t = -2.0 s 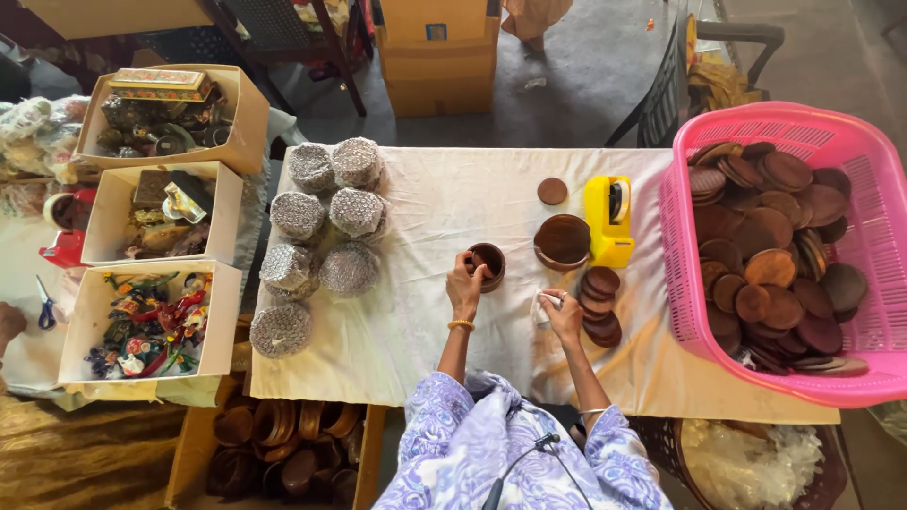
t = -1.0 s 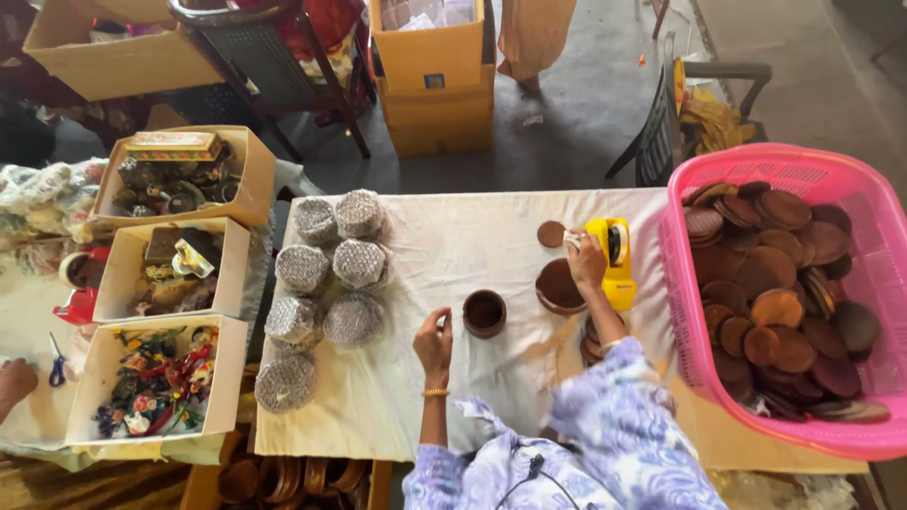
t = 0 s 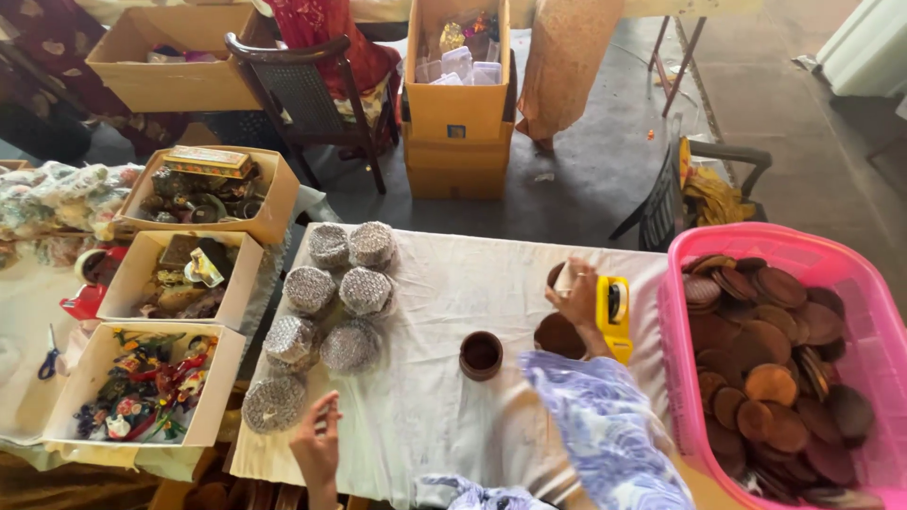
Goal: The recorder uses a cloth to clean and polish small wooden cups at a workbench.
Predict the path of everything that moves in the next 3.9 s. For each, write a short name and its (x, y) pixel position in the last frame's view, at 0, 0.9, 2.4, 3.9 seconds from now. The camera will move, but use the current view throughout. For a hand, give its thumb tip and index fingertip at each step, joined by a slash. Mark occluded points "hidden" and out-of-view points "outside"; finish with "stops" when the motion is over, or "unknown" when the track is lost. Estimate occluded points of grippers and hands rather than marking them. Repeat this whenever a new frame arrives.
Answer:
small white cloth: (565, 278) (609, 402) (500, 377) (496, 381)
small round wooden disc: (560, 278) (621, 382) (502, 399) (495, 393)
left hand: (335, 404)/(333, 392) (421, 390)/(422, 377) (486, 373)/(509, 378) (494, 400)/(497, 379)
right hand: (545, 288)/(570, 256) (651, 396)/(636, 371) (498, 398)/(500, 391) (514, 389)/(511, 379)

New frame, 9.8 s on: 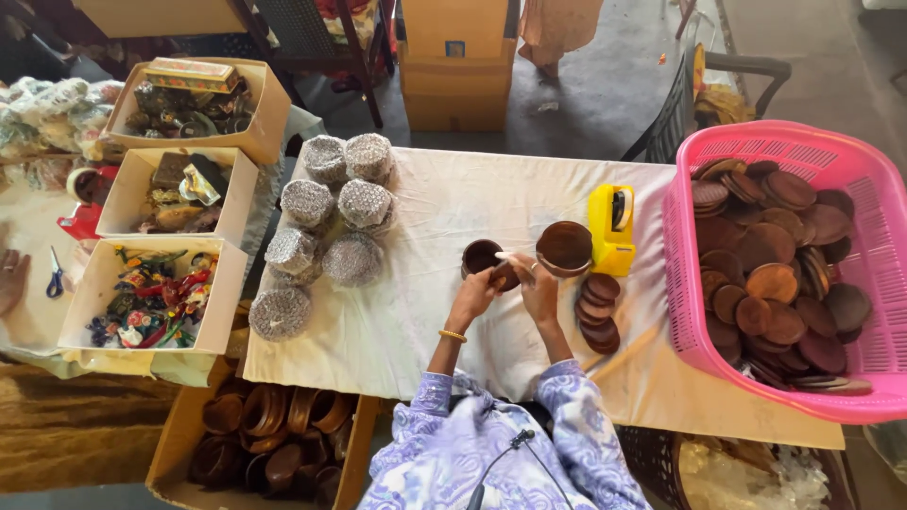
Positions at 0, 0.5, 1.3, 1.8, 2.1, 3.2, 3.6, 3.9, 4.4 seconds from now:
small white cloth: (510, 259) (488, 258) (500, 258) (494, 257) (494, 260) (497, 256) (494, 259) (519, 274) (492, 262)

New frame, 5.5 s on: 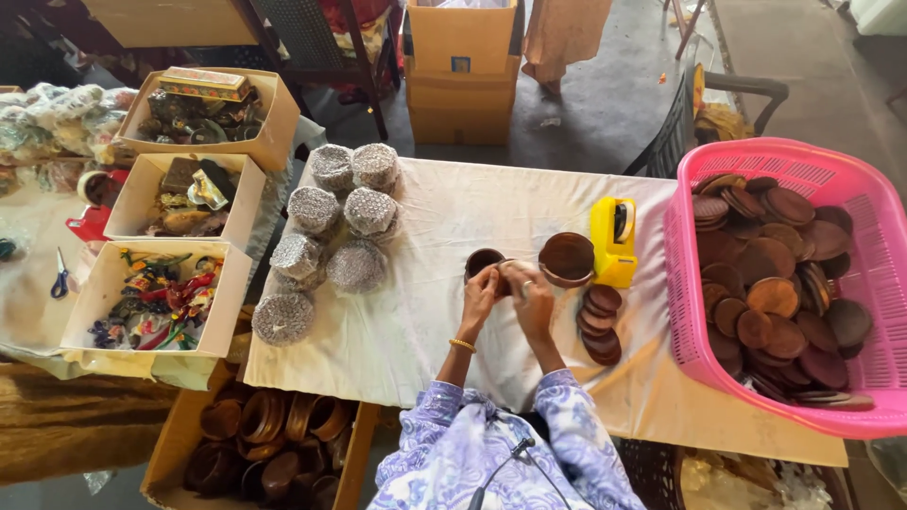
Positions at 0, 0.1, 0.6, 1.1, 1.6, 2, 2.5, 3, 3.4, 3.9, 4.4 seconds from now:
left hand: (493, 268)/(499, 262) (496, 270)/(502, 264) (491, 266)/(497, 259) (489, 273)/(494, 270) (481, 274)/(498, 272) (486, 274)/(500, 274) (487, 273)/(498, 268) (479, 268)/(492, 273) (486, 269)/(500, 287) (478, 268)/(483, 260) (484, 272)/(497, 282)
right hand: (510, 276)/(509, 266) (510, 276)/(511, 265) (514, 274)/(517, 264) (513, 277)/(513, 267) (497, 278)/(498, 269) (505, 277)/(508, 268) (502, 291)/(493, 279) (495, 294)/(491, 280) (499, 283)/(500, 270) (491, 291)/(493, 283) (492, 288)/(488, 278)

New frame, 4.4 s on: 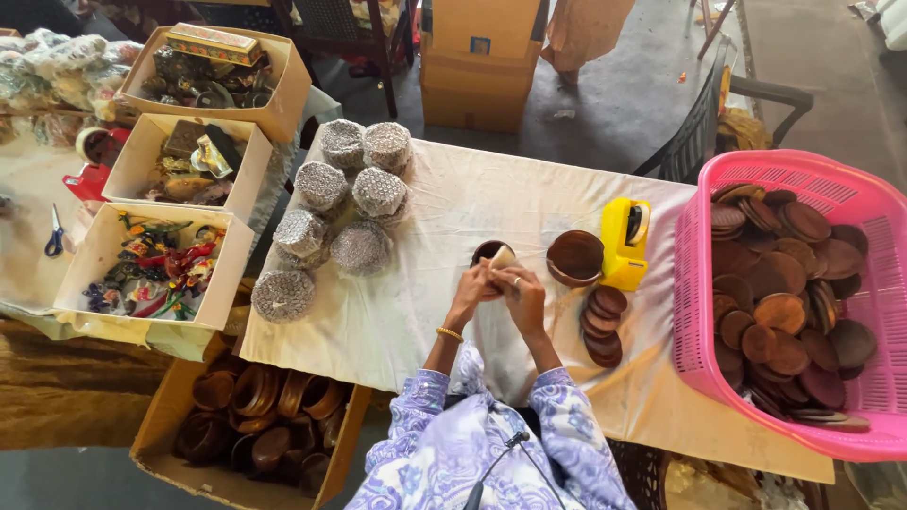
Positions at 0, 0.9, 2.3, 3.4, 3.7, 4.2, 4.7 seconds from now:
small white cloth: (505, 258) (505, 254) (499, 262) (528, 266) (516, 269) stops
left hand: (491, 262)/(502, 272) (506, 282)/(511, 274) (498, 285)/(503, 269) (493, 267)/(516, 270) (489, 264)/(512, 266) (494, 268)/(517, 270) (498, 266)/(506, 296)
right hand: (499, 279)/(495, 269) (507, 270)/(504, 261) (516, 274)/(510, 262) (520, 270)/(526, 260) (509, 274)/(515, 265) stops

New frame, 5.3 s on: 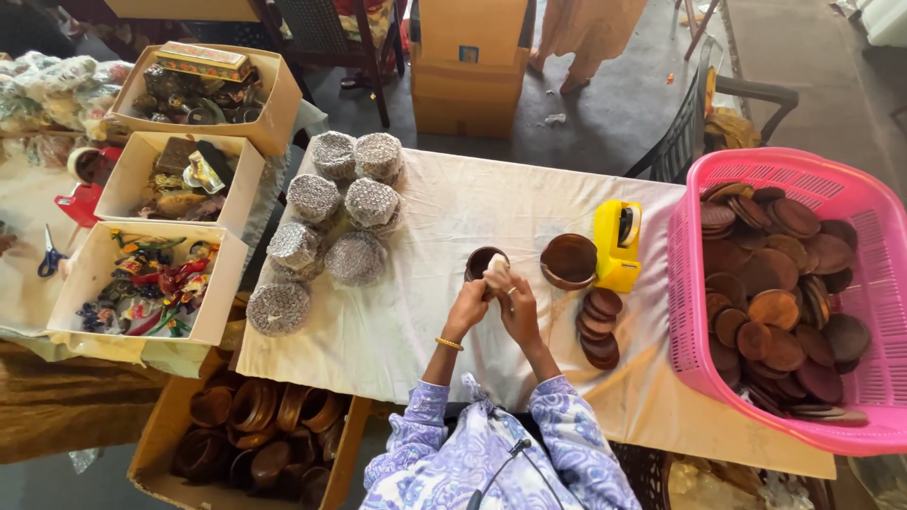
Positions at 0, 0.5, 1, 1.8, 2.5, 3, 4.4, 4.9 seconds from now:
small white cloth: (497, 268) (507, 285) (517, 267) (525, 266) (519, 265) (529, 279) (488, 284) (511, 304)
small round wooden disc: (490, 289) (497, 278) (496, 287) (501, 284) (502, 285) (508, 274) (519, 288) (490, 291)
left hand: (489, 295)/(496, 285) (491, 289)/(498, 271) (490, 288)/(500, 277) (490, 282)/(498, 275) (500, 282)/(504, 280) (505, 275)/(513, 274) (522, 306)/(516, 278) (477, 287)/(473, 284)
right hand: (500, 289)/(490, 271) (511, 284)/(502, 275) (515, 279)/(510, 261) (517, 282)/(519, 263) (518, 289)/(509, 266) (528, 275)/(534, 259) (516, 285)/(504, 284) (494, 292)/(510, 313)

